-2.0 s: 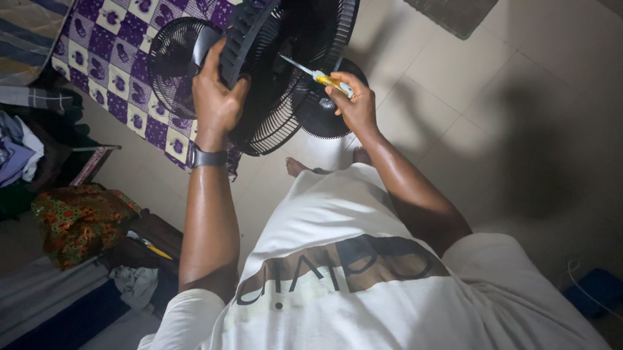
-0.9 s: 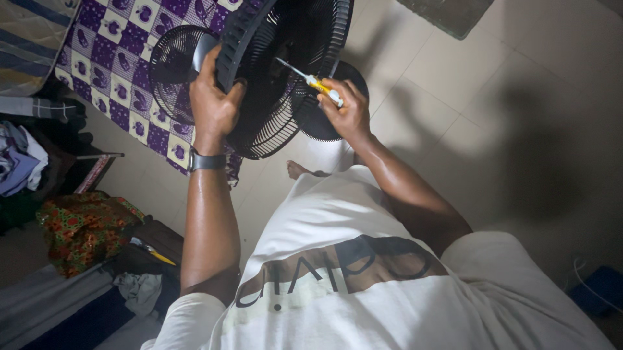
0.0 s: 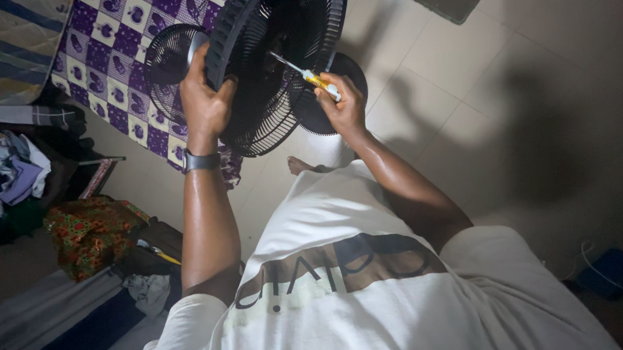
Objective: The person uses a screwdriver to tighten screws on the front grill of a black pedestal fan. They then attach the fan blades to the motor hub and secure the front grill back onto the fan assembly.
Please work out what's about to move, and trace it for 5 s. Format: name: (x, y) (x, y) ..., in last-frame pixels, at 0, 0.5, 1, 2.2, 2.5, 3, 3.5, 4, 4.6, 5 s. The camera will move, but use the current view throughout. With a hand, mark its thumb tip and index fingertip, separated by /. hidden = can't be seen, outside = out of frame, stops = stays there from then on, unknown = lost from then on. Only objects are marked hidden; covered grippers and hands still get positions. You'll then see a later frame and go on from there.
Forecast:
left hand: (231, 83)/(210, 41) (234, 84)/(215, 44) (236, 83)/(217, 43) (237, 83)/(219, 44) (235, 87)/(216, 50) (234, 85)/(213, 42) (233, 83)/(213, 42) (233, 87)/(214, 47) (228, 89)/(206, 53) (225, 91)/(207, 54)
right hand: (318, 92)/(323, 76) (318, 93)/(323, 76) (319, 92)/(323, 77) (322, 92)/(327, 76) (319, 94)/(324, 78) (319, 95)/(324, 80) (318, 93)/(323, 79) (318, 93)/(323, 78) (316, 76)/(314, 80) (313, 94)/(315, 81)

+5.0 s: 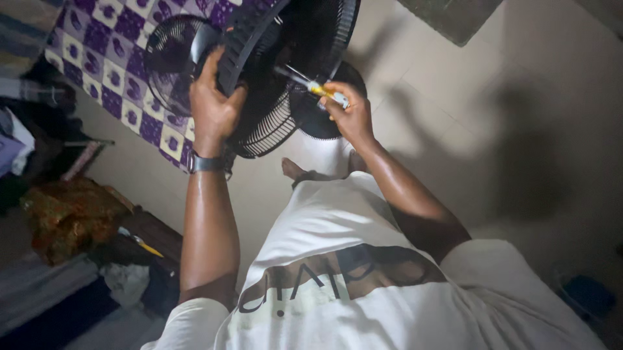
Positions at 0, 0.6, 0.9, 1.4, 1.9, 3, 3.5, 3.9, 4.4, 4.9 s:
yellow and white screwdriver: (314, 87) (321, 73) (326, 65) (321, 71) (322, 66) (323, 59) (320, 60) (318, 63) (314, 69) (321, 53)
black pedestal fan with rear grill: (279, 62) (270, 61) (274, 67) (271, 80) (287, 78) (290, 75) (290, 70) (285, 65) (277, 59) (271, 60)
left hand: (239, 90)/(224, 51) (237, 90)/(218, 54) (244, 71)/(230, 61) (233, 102)/(207, 89) (244, 100)/(235, 105) (245, 99)/(238, 107) (247, 99)/(233, 95) (246, 97)/(224, 85) (248, 96)/(224, 78) (252, 97)/(226, 67)
right hand: (323, 100)/(326, 87) (331, 89)/(337, 72) (338, 80)/(344, 61) (334, 80)/(334, 60) (336, 75)/(336, 55) (340, 69)/(339, 49) (336, 72)/(333, 53) (329, 73)/(334, 56) (323, 86)/(327, 62) (335, 52)/(340, 40)

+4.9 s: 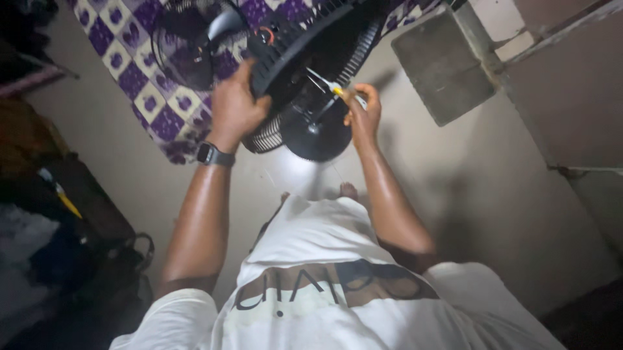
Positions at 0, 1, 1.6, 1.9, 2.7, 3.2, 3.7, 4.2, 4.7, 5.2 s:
yellow and white screwdriver: (336, 88) (361, 80) (369, 72) (366, 71) (364, 87) (363, 87) (362, 93) (369, 94) (366, 96) (363, 99)
black pedestal fan with rear grill: (299, 75) (327, 56) (332, 56) (335, 51) (349, 65) (352, 78) (355, 73) (355, 73) (360, 71) (361, 75)
left hand: (265, 99)/(253, 59) (300, 81)/(297, 35) (309, 79)/(304, 31) (310, 79)/(301, 32) (316, 85)/(312, 22) (338, 80)/(351, 22) (348, 71)/(357, 2) (354, 77)/(373, 19) (352, 83)/(375, 22) (350, 85)/(385, 31)
right hand: (349, 94)/(356, 86) (381, 84)/(378, 88) (380, 79)/(389, 70) (376, 78)/(392, 69) (370, 98)/(379, 89) (377, 94)/(377, 93) (366, 104)/(379, 93) (368, 97)/(376, 91) (364, 102)/(372, 93) (367, 106)/(374, 97)

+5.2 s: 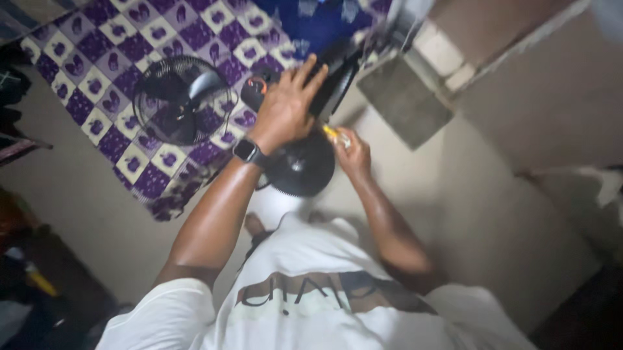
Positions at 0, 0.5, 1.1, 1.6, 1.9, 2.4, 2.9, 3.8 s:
yellow and white screwdriver: (329, 131) (325, 132) (348, 125) (337, 125) (336, 124) (336, 130) stops
left hand: (306, 118)/(323, 66) (300, 115)/(318, 66) (300, 102)/(305, 57) (298, 104)/(309, 59) stops
right hand: (334, 137)/(339, 128) (329, 138)/(336, 133) (353, 137)/(358, 128) (343, 136)/(350, 126) (343, 136)/(350, 125) (345, 140)/(347, 131) stops

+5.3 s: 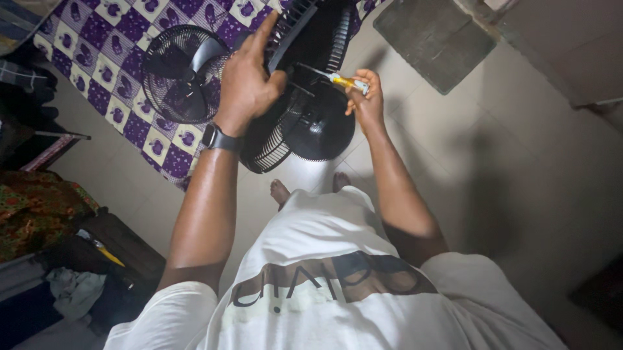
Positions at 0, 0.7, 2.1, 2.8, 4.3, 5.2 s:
left hand: (281, 77)/(270, 10) (279, 76)/(267, 9) (278, 81)/(265, 16) (280, 81)/(266, 15) (279, 82)/(266, 16) (284, 101)/(275, 31)

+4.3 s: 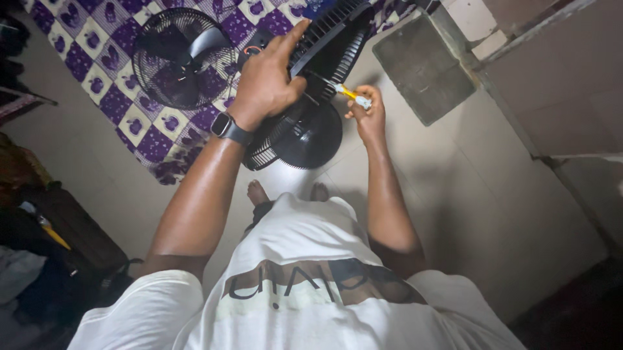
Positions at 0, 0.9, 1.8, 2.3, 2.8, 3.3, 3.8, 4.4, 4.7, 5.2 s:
yellow and white screwdriver: (341, 88) (345, 97) (338, 101) (331, 108) (333, 107) (359, 113) (276, 77) (158, 123) (156, 94) (196, 90)
black pedestal fan with rear grill: (308, 87) (308, 92) (301, 90) (300, 96) (300, 95) (301, 96) (294, 74) stops
left hand: (299, 83)/(302, 18) (301, 102)/(305, 34) (295, 100)/(297, 38) (294, 108)/(295, 42) (293, 105)/(292, 37) (306, 97)/(289, 45) (175, 104)/(165, 87) (87, 190)/(82, 177) (95, 142)/(87, 127) (143, 116)/(141, 102)
right hand: (349, 98)/(360, 86) (355, 102)/(360, 98) (340, 108)/(347, 100) (340, 109)/(336, 113) (335, 108)/(330, 115) (359, 121)/(351, 120) (277, 87)/(268, 82) (150, 130)/(156, 130) (146, 101)/(150, 102) (190, 94)/(190, 92)

